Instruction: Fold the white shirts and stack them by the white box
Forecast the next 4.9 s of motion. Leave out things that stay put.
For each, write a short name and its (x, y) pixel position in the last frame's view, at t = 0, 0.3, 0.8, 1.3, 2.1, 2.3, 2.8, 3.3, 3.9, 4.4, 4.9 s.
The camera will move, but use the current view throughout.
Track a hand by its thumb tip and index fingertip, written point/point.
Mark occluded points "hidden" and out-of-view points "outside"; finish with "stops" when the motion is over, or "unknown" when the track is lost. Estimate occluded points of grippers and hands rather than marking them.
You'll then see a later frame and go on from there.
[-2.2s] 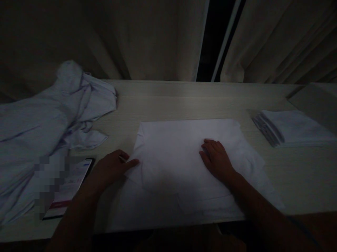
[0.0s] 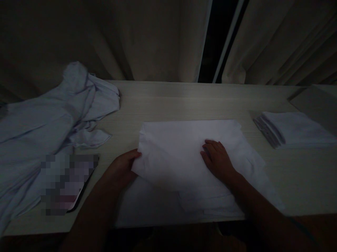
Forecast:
left hand: (145, 156)/(151, 152) (145, 158)/(140, 153) (142, 163)/(137, 157) (158, 156)/(150, 141) (146, 137)/(139, 132) (147, 137)/(137, 133) (148, 136)/(142, 134) (146, 137)/(140, 133) (149, 134)/(143, 130) (144, 134)/(138, 130) (161, 148)/(153, 134)

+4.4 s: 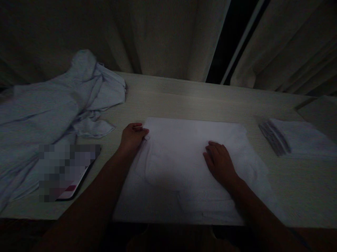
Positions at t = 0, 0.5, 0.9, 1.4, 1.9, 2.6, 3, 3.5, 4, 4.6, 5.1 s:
left hand: (148, 130)/(142, 124) (164, 145)/(156, 130) (164, 145)/(157, 129) (164, 138)/(158, 127) (171, 151)/(166, 134) (168, 146)/(164, 130) stops
right hand: (207, 154)/(206, 150) (207, 155)/(206, 150) (207, 154)/(206, 150) (207, 154)/(206, 150) (208, 154)/(207, 148) (251, 156)/(255, 159) (258, 156)/(258, 151) (256, 154)/(252, 154) (255, 156)/(252, 153) (251, 154)/(255, 153) (249, 153)/(246, 148)

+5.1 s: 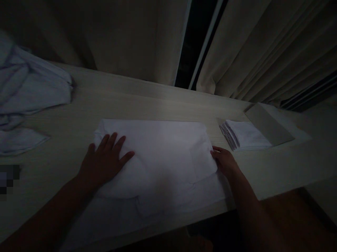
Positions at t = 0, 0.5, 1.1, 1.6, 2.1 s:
right hand: (210, 152)/(208, 147) (213, 141)/(213, 141) (202, 128)/(207, 128) (201, 128)/(204, 127) unknown

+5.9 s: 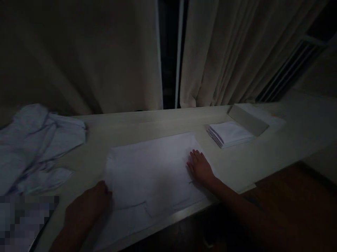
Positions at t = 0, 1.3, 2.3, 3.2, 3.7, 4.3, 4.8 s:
white shirt: hidden (174, 173) (168, 180) (161, 181) (160, 177) (160, 179) (161, 203)
right hand: (189, 163)/(190, 153) (212, 162)/(216, 160) (218, 177)/(215, 165) (211, 164)/(206, 161) (209, 166)/(205, 163) (210, 169)/(205, 165) (220, 182)/(214, 178)

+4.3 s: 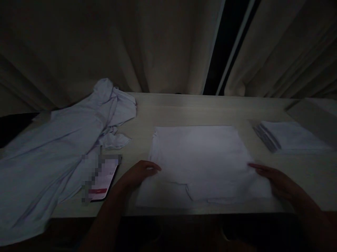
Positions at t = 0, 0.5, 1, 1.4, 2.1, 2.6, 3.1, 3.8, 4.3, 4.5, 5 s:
white shirt: (200, 165) (202, 189) (207, 195) (207, 200) (208, 194) (207, 191) (209, 192) (213, 196) (200, 161) (202, 163) (203, 162)
left hand: (158, 171)/(160, 171) (151, 200)/(156, 192) (141, 215)/(146, 192) (150, 223)/(151, 195) (145, 210)/(158, 200) (152, 216)/(157, 200) (156, 217)/(163, 206) (149, 200)/(153, 189) (156, 152)/(154, 158) (153, 163)/(154, 163) (155, 161)/(152, 164)
right hand: (259, 172)/(251, 165) (272, 191)/(261, 183) (282, 197)/(270, 190) (289, 213)/(270, 189) (281, 214)/(267, 192) (276, 203)/(266, 194) (277, 205)/(267, 196) (296, 204)/(290, 197) (246, 153)/(244, 153) (253, 157)/(248, 154) (253, 160)/(252, 160)

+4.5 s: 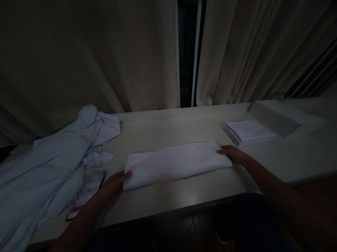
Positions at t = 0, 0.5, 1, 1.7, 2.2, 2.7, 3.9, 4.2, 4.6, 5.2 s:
left hand: (132, 171)/(135, 172) (136, 170)/(134, 174) (136, 168)/(130, 167) (174, 173)/(170, 161) (156, 161)/(146, 154) (181, 174)/(179, 160) (183, 172)/(182, 161) (174, 168)/(169, 156) (158, 162)/(148, 155) (168, 164)/(164, 154)
right hand: (217, 152)/(215, 150) (219, 154)/(219, 155) (218, 148)/(220, 145) (183, 172)/(181, 159) unknown

